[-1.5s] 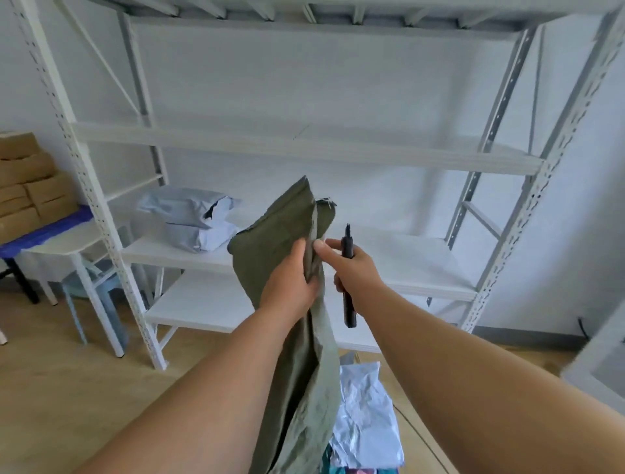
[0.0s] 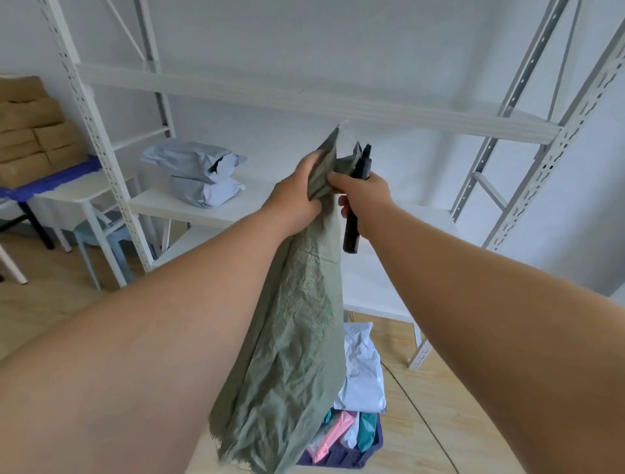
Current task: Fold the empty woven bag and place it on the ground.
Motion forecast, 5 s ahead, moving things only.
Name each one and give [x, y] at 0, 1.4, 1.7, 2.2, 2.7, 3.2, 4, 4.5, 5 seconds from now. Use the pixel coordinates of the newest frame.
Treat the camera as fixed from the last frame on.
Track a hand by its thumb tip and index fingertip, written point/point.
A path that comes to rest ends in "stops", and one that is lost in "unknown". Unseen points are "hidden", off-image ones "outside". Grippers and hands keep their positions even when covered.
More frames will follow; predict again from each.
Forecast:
green woven bag: [293, 318] [286, 329] [268, 308] [253, 337] [299, 344] [343, 305] [382, 327] [383, 334] [389, 319]
black utility knife: [357, 200] [363, 274] [355, 330] [350, 312] [385, 286] [462, 286] [441, 274] [435, 269] [435, 257]
left hand: [318, 199]/[321, 157] [253, 226]/[250, 222] [215, 195]/[213, 191] [201, 244]/[181, 227] [234, 252]/[220, 234] [276, 231]/[277, 212] [409, 255]/[387, 225] [367, 300]/[353, 286] [368, 275]/[362, 268]
right hand: [327, 178]/[336, 183] [333, 248]/[343, 255] [323, 290]/[341, 319] [317, 297]/[328, 297] [367, 269]/[377, 259] [450, 264]/[454, 260] [412, 258]/[423, 255] [411, 257]/[416, 252] [406, 245]/[413, 241]

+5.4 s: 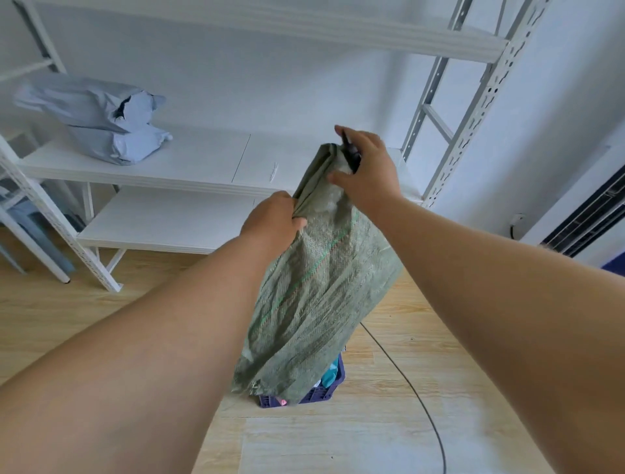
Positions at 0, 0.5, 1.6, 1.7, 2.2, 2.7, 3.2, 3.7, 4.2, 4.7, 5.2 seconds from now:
green woven bag: [314, 279] [308, 275] [313, 274] [310, 277] [291, 267] [317, 263] [314, 277] [302, 300] [314, 275] [305, 267] [293, 269]
black utility knife: [352, 156] [317, 163] [371, 202] [372, 169] [362, 190] [374, 192] [369, 203] [356, 225] [351, 220] [340, 222] [332, 188]
left hand: [304, 215]/[295, 216] [300, 234]/[293, 189] [303, 259]/[306, 226] [271, 271]/[279, 249] [256, 245]/[274, 223] [321, 214]/[253, 179] [311, 220]/[296, 221] [349, 223]/[334, 209] [317, 218]/[314, 193] [285, 213]/[300, 198] [256, 228]/[273, 215]
right hand: [329, 173]/[339, 128] [312, 177]/[313, 167] [362, 193]/[368, 175] [367, 195]/[370, 166] [355, 208]/[347, 189] [363, 173]/[361, 159] [343, 188]/[351, 175] [329, 201]/[338, 207] [305, 185]/[327, 201] [306, 176]/[341, 186] [332, 204]/[323, 175]

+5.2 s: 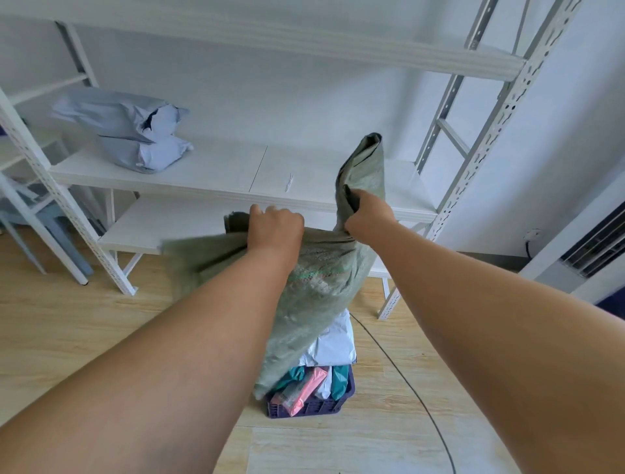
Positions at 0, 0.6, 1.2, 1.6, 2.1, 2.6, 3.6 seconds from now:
green woven bag: [312, 279] [300, 295] [324, 290] [340, 278] [340, 271] [346, 279] [369, 266]
black utility knife: [353, 200] [332, 229] [368, 200] [384, 199] [442, 257] [434, 283] [485, 210]
left hand: [278, 238]/[294, 225] [279, 225]/[284, 221] [273, 193]/[272, 191] [332, 196]/[359, 160] [287, 174]/[295, 170] [287, 180]/[287, 179] [292, 192]/[283, 195]
right hand: [352, 216]/[343, 188] [341, 236]/[316, 229] [348, 221]/[357, 213] [364, 217]/[373, 208] [408, 216]/[433, 234] [407, 227]/[416, 250] [465, 203]/[472, 228]

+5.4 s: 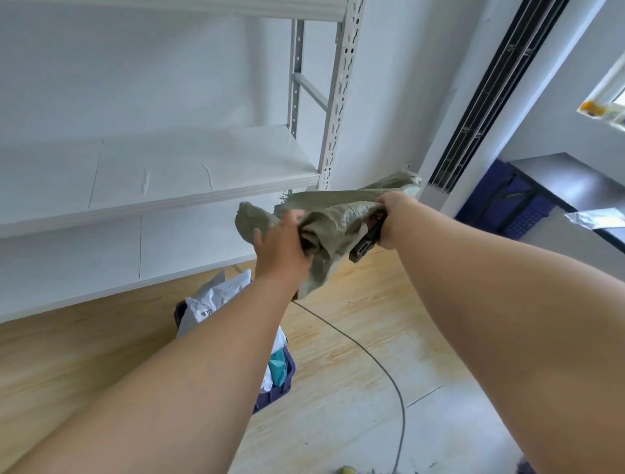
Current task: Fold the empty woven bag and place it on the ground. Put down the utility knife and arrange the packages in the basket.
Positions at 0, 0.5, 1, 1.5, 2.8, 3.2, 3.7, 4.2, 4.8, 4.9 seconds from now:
green woven bag: [330, 223] [381, 226] [424, 205] [401, 189] [349, 252] [347, 263] [344, 263] [336, 256] stops
black utility knife: [368, 237] [417, 289] [423, 262] [417, 225] [361, 259] [349, 264] [356, 289] [342, 274] [338, 286] [334, 289]
left hand: [306, 243]/[304, 214] [342, 219]/[337, 212] [392, 215]/[382, 207] [364, 205]/[352, 219] [342, 271]/[331, 262] [343, 286]/[333, 281] [344, 292]/[334, 293] [338, 294]/[328, 286] [337, 279]/[336, 281] [336, 285]/[332, 285]
right hand: [379, 199]/[378, 206] [398, 236]/[405, 264] [415, 224]/[417, 237] [406, 213]/[408, 211] [350, 254]/[354, 252] [354, 268]/[349, 267] [350, 285]/[348, 286] [349, 277]/[341, 273] [326, 284]/[331, 285] [324, 289]/[323, 290]

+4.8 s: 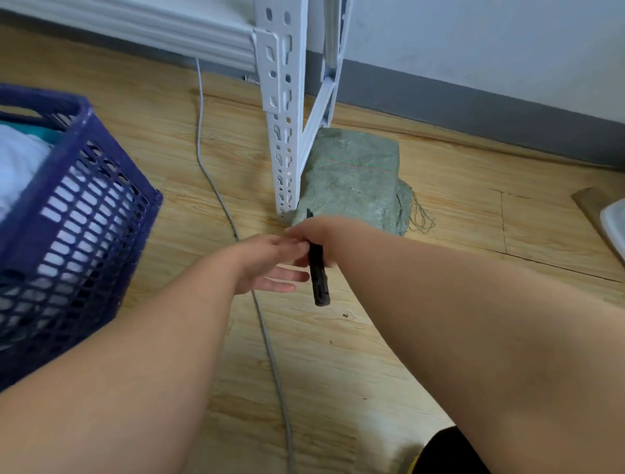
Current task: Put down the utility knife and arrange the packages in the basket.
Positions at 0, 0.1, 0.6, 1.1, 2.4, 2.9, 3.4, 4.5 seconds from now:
black utility knife: [317, 266] [291, 266] [97, 120] outside outside outside stops
large white mailer package: [18, 166] [18, 166] [18, 166] [18, 166] [18, 166] [18, 166] outside outside
left hand: [309, 247]/[311, 251] [290, 260]/[288, 252] [97, 131]/[104, 116] outside [135, 45]/outside outside outside outside
right hand: [286, 240]/[290, 250] [261, 248]/[258, 250] [80, 108]/[76, 103] outside outside [27, 147]/[24, 137] outside outside

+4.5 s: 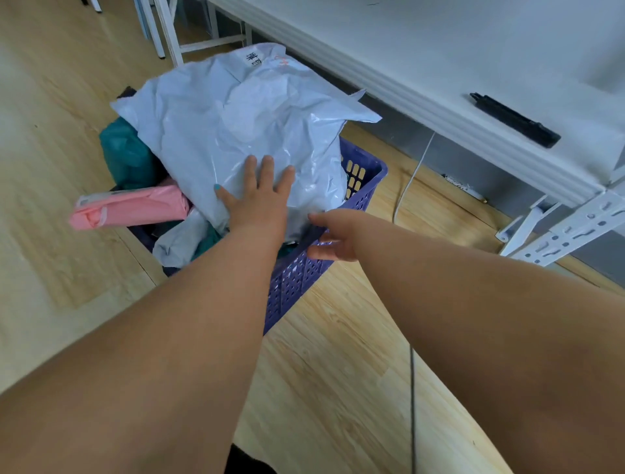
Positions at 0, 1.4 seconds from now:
large white mailer package: [249, 137] [266, 152]
left hand: [260, 213]/[288, 158] [292, 195]/[281, 162]
right hand: [307, 222]/[309, 230] [317, 205]/[296, 170]

